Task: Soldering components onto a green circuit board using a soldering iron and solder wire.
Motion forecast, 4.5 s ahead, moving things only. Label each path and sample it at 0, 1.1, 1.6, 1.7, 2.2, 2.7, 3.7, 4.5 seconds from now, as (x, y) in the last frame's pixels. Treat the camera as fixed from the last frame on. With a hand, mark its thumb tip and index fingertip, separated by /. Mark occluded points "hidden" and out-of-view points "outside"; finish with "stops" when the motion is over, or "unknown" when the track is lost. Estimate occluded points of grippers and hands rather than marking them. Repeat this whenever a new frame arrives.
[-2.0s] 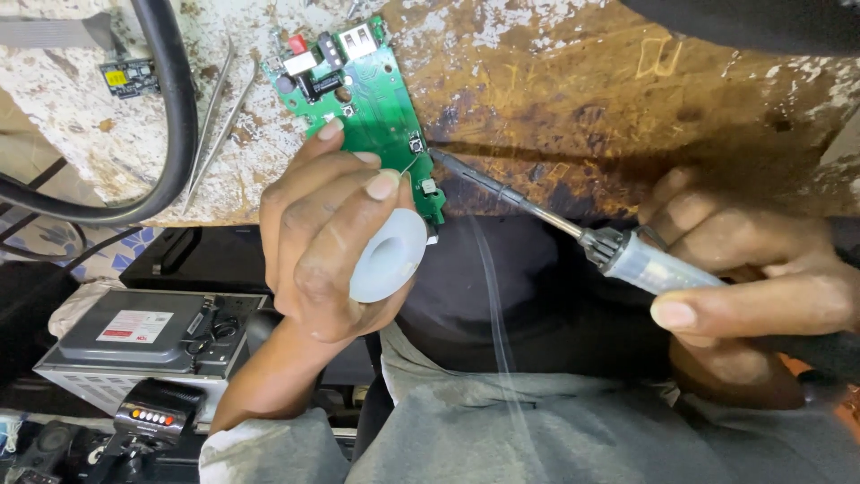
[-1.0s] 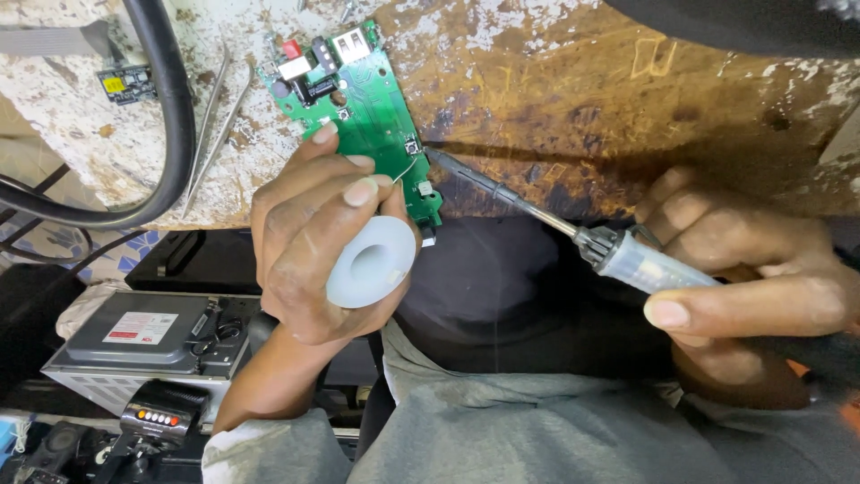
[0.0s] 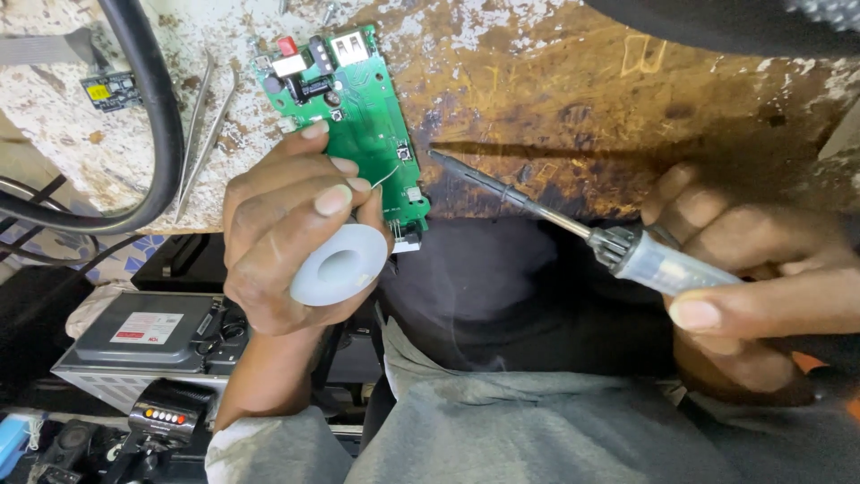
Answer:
left hand: (374, 196)/(331, 200) (392, 227)/(333, 228) (377, 222)/(310, 234) (364, 223)/(317, 226) (342, 208)/(340, 188) (359, 237)/(361, 192) (353, 232)/(364, 189) (375, 193)/(370, 193)
right hand: (752, 356)/(693, 322) (641, 397)/(638, 378) (670, 426)/(679, 372) (712, 467)/(747, 390) (611, 418)/(619, 374) (556, 405)/(566, 377) (800, 455)/(724, 348) (655, 369)/(698, 341)

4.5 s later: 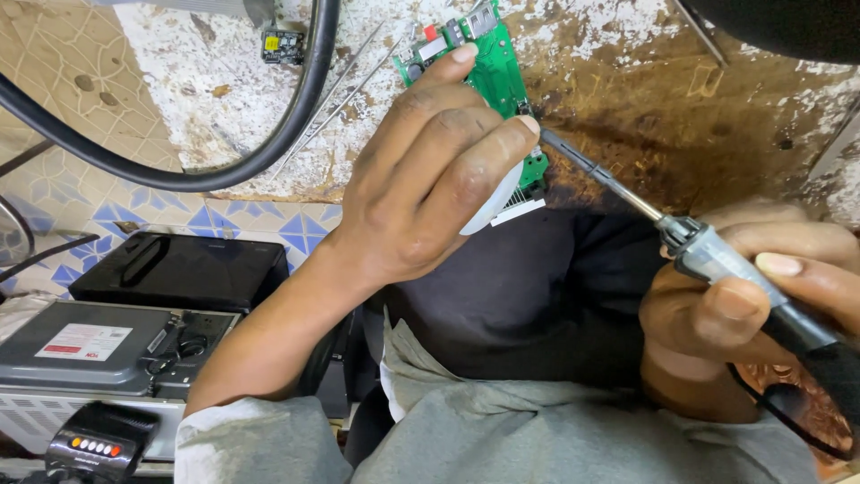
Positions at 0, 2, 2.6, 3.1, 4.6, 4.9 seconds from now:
left hand: (516, 131)/(527, 123) (488, 182)/(442, 131) (487, 196)/(449, 135) (495, 195)/(449, 130) (527, 162)/(533, 136) (529, 172)/(528, 130)
right hand: (748, 291)/(756, 288) (685, 357)/(704, 342) (669, 346)/(707, 332) (673, 344)/(704, 333) (660, 357)/(713, 340) (654, 349)/(709, 337)

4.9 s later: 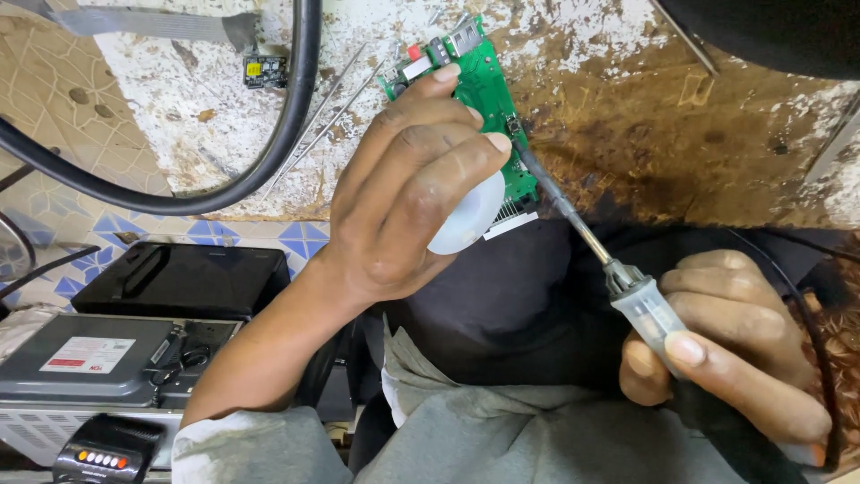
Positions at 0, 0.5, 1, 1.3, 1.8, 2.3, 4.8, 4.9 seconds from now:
left hand: (503, 184)/(499, 144) (503, 188)/(500, 143) (505, 179)/(509, 146) (511, 162)/(514, 145) (514, 158)/(518, 142) (515, 155)/(518, 147) (492, 240)/(501, 208) (520, 262)/(536, 225)
right hand: (638, 353)/(689, 342) (640, 351)/(690, 341) (650, 359)/(689, 344) (638, 356)/(692, 346) (633, 351)/(691, 347) (628, 353)/(693, 340) (835, 307)/(785, 268) (784, 339)/(756, 277)

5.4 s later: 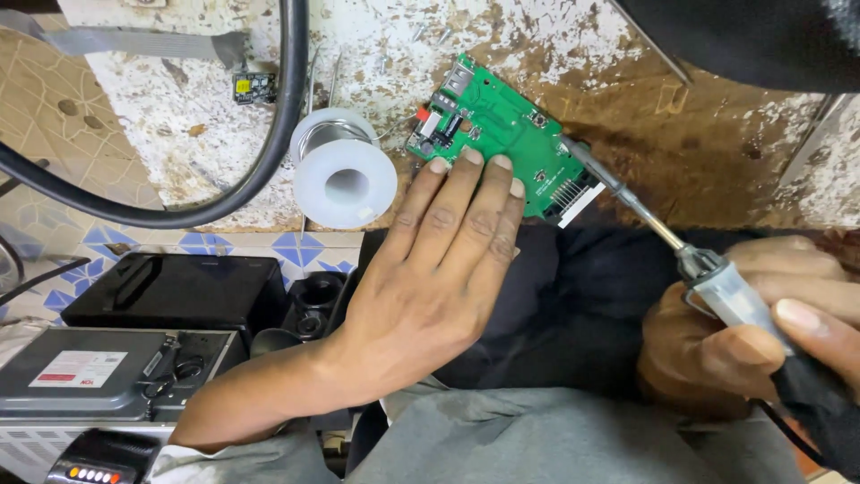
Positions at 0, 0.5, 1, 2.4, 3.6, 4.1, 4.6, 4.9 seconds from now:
left hand: (505, 248)/(518, 183) (505, 252)/(527, 189) (499, 249)/(528, 192) (530, 242)/(490, 221) (530, 243)/(487, 226) (527, 242)/(487, 221) (527, 259)/(504, 223) (522, 257)/(504, 217)
right hand: (778, 347)/(755, 318) (768, 357)/(782, 291) (751, 336)/(742, 305) (757, 398)/(750, 345) (760, 386)/(757, 352) (807, 415)/(842, 317) (777, 413)/(762, 359) (837, 412)/(823, 387)

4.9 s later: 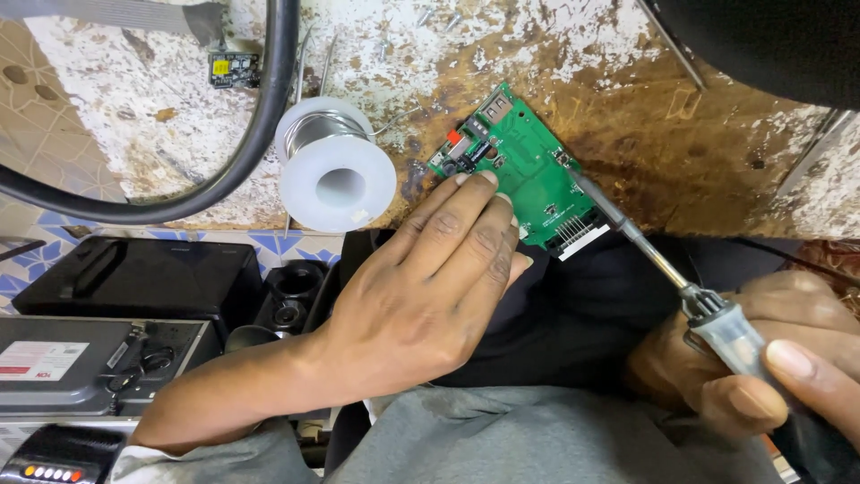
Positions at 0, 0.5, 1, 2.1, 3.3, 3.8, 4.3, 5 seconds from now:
left hand: (535, 263)/(516, 220) (533, 263)/(515, 222) (530, 265)/(514, 218) (519, 260)/(492, 238) (438, 209)/(305, 189) (409, 207)/(353, 174) (481, 269)/(470, 241) (499, 263)/(513, 208)
right hand: (810, 410)/(803, 389) (757, 416)/(729, 354) (743, 419)/(710, 349) outside/(819, 377) outside/(813, 372) (835, 417)/(800, 326) (739, 385)/(764, 343) (715, 385)/(749, 364)

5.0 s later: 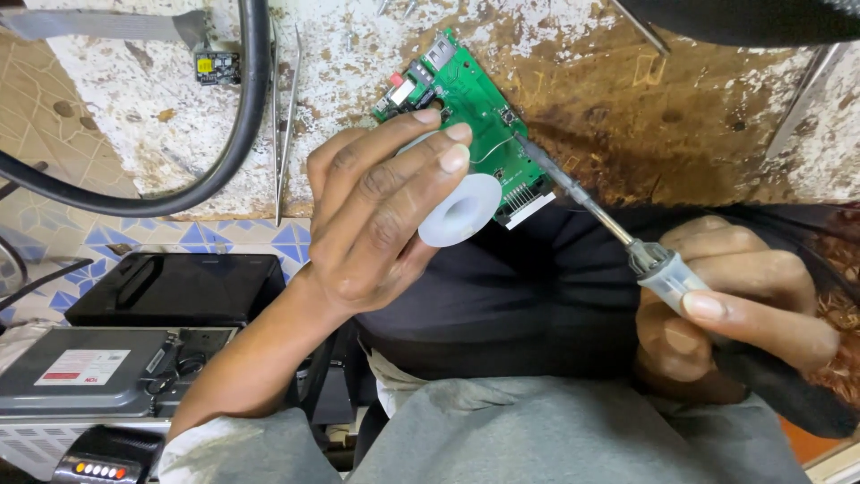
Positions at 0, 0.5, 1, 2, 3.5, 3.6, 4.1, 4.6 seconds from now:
right hand: (675, 329)/(705, 305) (688, 330)/(688, 310) (700, 356)/(707, 296) (841, 316)/(774, 271) (779, 311)/(781, 282) (771, 308)/(785, 279) (768, 292)/(781, 263) (762, 293)/(783, 267)

